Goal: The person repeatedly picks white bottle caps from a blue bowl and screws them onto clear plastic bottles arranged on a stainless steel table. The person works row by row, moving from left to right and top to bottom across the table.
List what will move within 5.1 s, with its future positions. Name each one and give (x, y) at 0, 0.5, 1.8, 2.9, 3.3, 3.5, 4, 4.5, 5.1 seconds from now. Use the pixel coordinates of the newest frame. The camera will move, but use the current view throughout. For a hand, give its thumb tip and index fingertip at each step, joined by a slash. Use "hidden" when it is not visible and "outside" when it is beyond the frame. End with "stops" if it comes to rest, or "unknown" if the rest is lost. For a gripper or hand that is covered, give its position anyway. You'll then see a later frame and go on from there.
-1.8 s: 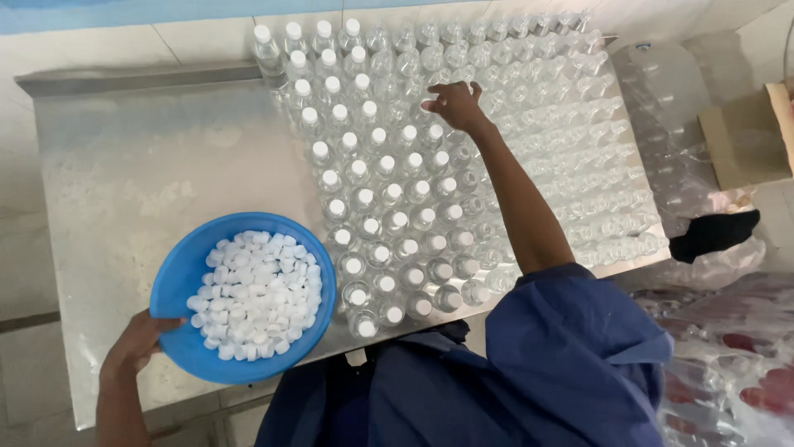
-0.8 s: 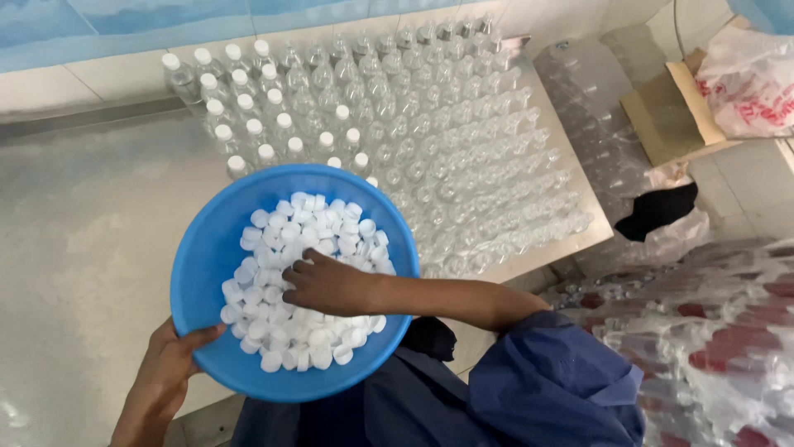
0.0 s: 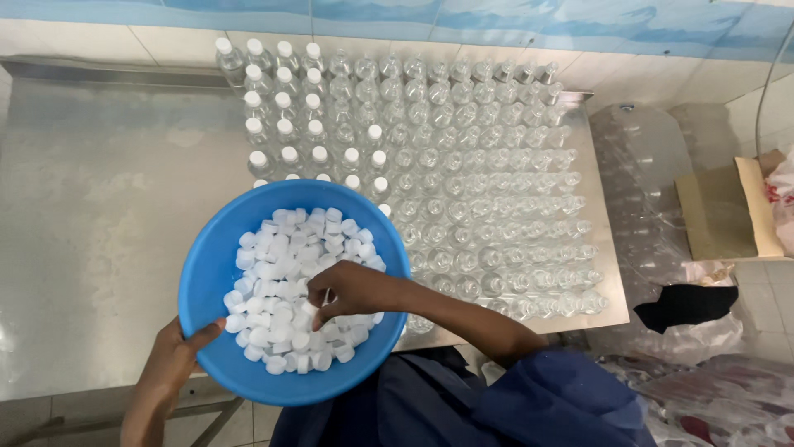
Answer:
white bottle cap: (328, 297) (376, 140) (346, 132) stops
white bottle cap: hidden hidden hidden hidden (321, 187) (361, 102) (371, 106) (370, 114) (356, 105)
left hand: (222, 317)/(215, 306) (201, 285)/(185, 262) (200, 288)/(202, 277) (201, 278)/(207, 264) (202, 281)/(207, 269) (201, 283)/(204, 272) (199, 284)/(200, 273) (200, 287)/(201, 277) (200, 283)/(207, 272)
right hand: (315, 330)/(323, 311) (369, 148)/(370, 137) (338, 130)/(340, 128) (308, 242)/(295, 245) (320, 196)/(319, 180) (359, 111)/(353, 82) (362, 107)/(366, 105) (373, 111)/(363, 109) (295, 230)/(286, 220)

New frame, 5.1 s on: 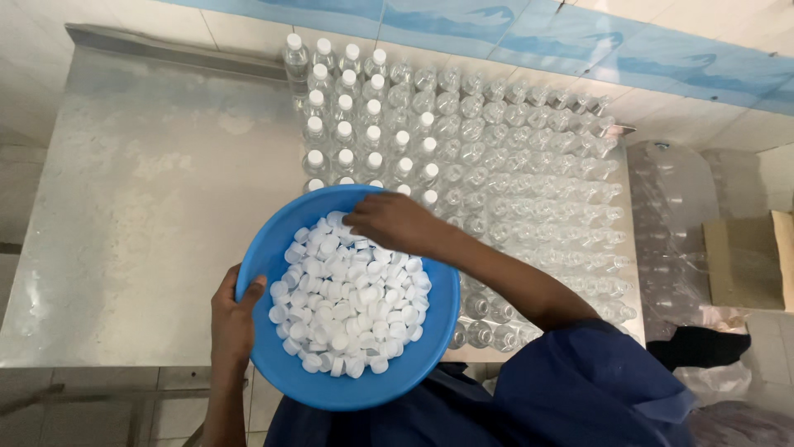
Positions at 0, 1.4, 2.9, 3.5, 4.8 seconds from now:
right hand: (354, 232)/(345, 222) (396, 128)/(395, 112) (365, 198)/(360, 190) (375, 280)/(358, 267) (420, 98)/(423, 90)

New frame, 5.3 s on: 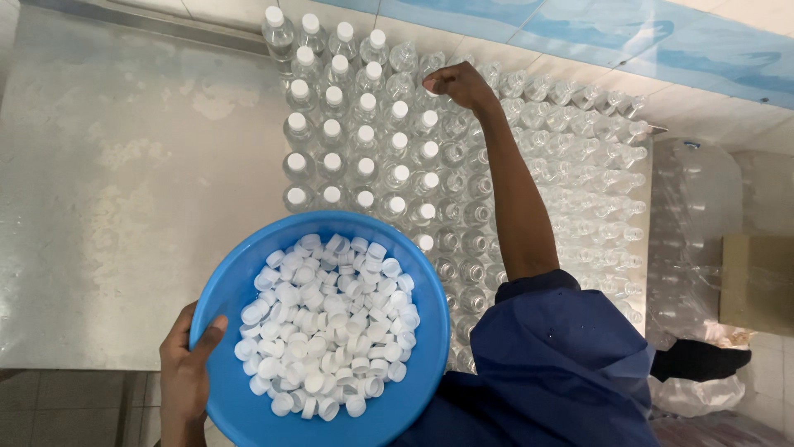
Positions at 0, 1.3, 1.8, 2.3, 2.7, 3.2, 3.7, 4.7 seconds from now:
white bottle cap: hidden hidden hidden hidden hidden (386, 186) (406, 74) (405, 74)
left hand: (222, 318)/(221, 298) (224, 317)/(224, 294) (221, 319)/(220, 296) (229, 312)/(229, 291) stops
right hand: (425, 84)/(423, 80) (426, 93)/(425, 78) (426, 82)/(424, 81) (428, 82)/(437, 60) (359, 290)/(353, 276) (389, 193)/(378, 170) (395, 77)/(405, 66) (380, 153)/(371, 151)

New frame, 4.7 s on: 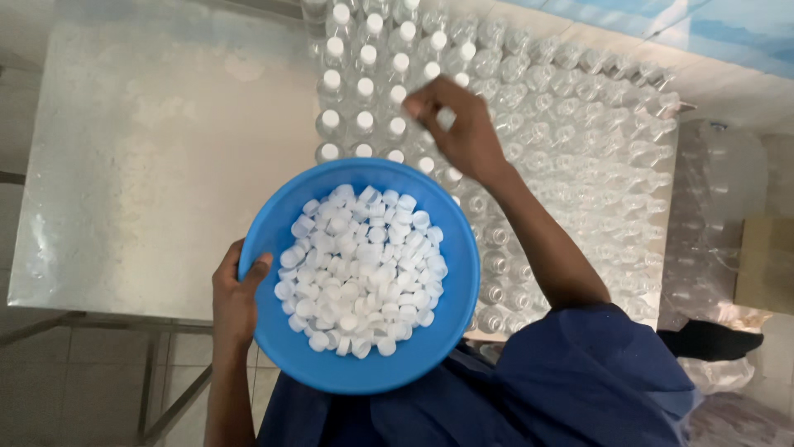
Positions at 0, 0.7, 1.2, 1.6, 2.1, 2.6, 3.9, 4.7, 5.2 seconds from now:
white bottle cap: hidden (424, 148) (468, 22) (469, 18) (465, 26) (472, 23) stops
left hand: (268, 255)/(269, 238) (269, 256)/(269, 240) (263, 259)/(258, 242) (261, 261)/(254, 245) (262, 257)/(259, 245) (269, 252)/(273, 235) (267, 263)/(267, 246) (264, 267)/(260, 250) (260, 260)/(260, 246)
right hand: (417, 110)/(409, 107) (423, 164)/(403, 129) (460, 30)/(464, 15) (462, 12)/(466, 6) (465, 17)/(459, 15) (400, 184)/(386, 184) (431, 23)/outside (436, 8)/(436, 17) (439, 61)/(440, 31)

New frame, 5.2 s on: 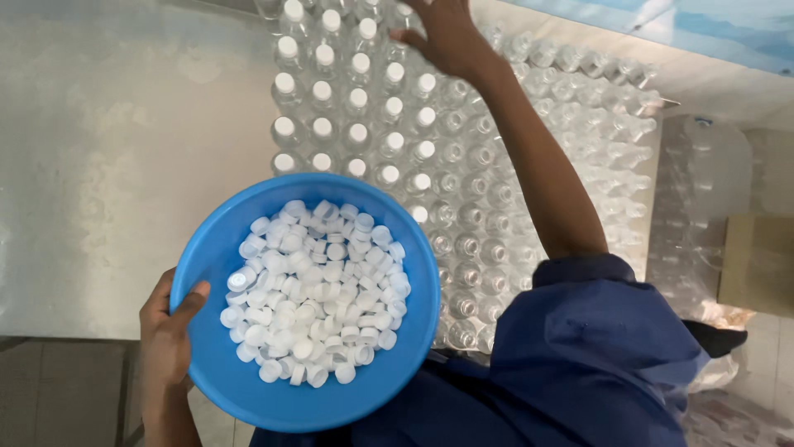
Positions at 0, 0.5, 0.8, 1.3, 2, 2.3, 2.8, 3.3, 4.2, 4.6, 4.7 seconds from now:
blue bowl of white caps: (305, 302) (302, 281) (302, 273) (297, 267) (282, 258) (276, 254) (277, 259) (285, 260) (312, 272) (302, 268) (301, 267)
white bottle cap: hidden hidden hidden (348, 323) (540, 362) (532, 342) (535, 348) (531, 337) (536, 343) stops
white bottle cap: hidden hidden hidden hidden hidden hidden hidden hidden hidden (400, 323) (467, 331)
left hand: (203, 283)/(206, 266) (212, 281)/(204, 243) (210, 279)/(205, 242) (211, 275)/(205, 240) (202, 266)/(186, 231) (199, 265)/(184, 234) (202, 263)/(186, 234) (202, 266)/(192, 238) (215, 264)/(209, 233) (211, 267)/(205, 236) (208, 267)/(204, 237)
right hand: (393, 58)/(394, 23) (344, 308)/(326, 291) (341, 306)/(324, 294) (341, 336)/(320, 325) (526, 357)/(540, 346) (516, 338)/(534, 329) (537, 338)/(525, 323) (533, 330)/(525, 320) (364, 301)/(347, 291) (406, 359)/(396, 329) (476, 362)/(465, 341)

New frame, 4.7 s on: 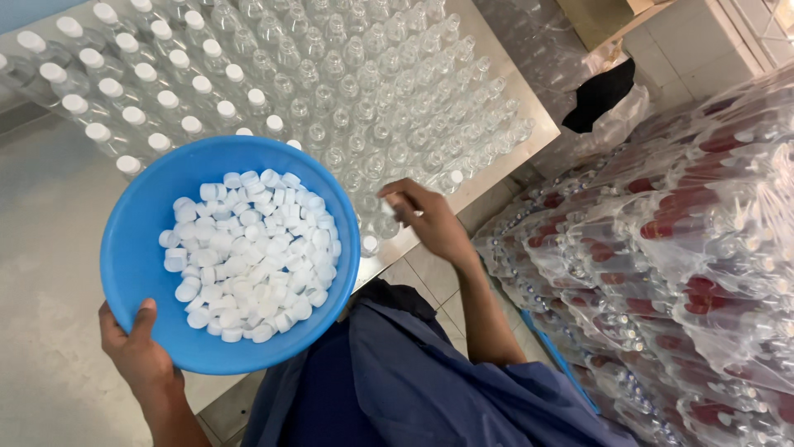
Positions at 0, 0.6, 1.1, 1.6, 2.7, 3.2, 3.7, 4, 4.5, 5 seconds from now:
white bottle cap: (391, 202) (434, 195) (432, 199) (428, 188) (437, 192) stops
white bottle cap: hidden hidden hidden hidden (306, 248) (413, 207) (416, 204) (413, 206) stops
right hand: (389, 202)/(378, 200) (433, 196)/(429, 188) (434, 189)/(427, 187) (415, 187)/(418, 182) (296, 264)/(291, 248) (411, 213)/(412, 197) (415, 198)/(412, 196) (413, 199)/(408, 198) (375, 209)/(379, 202) (325, 250)/(299, 242)

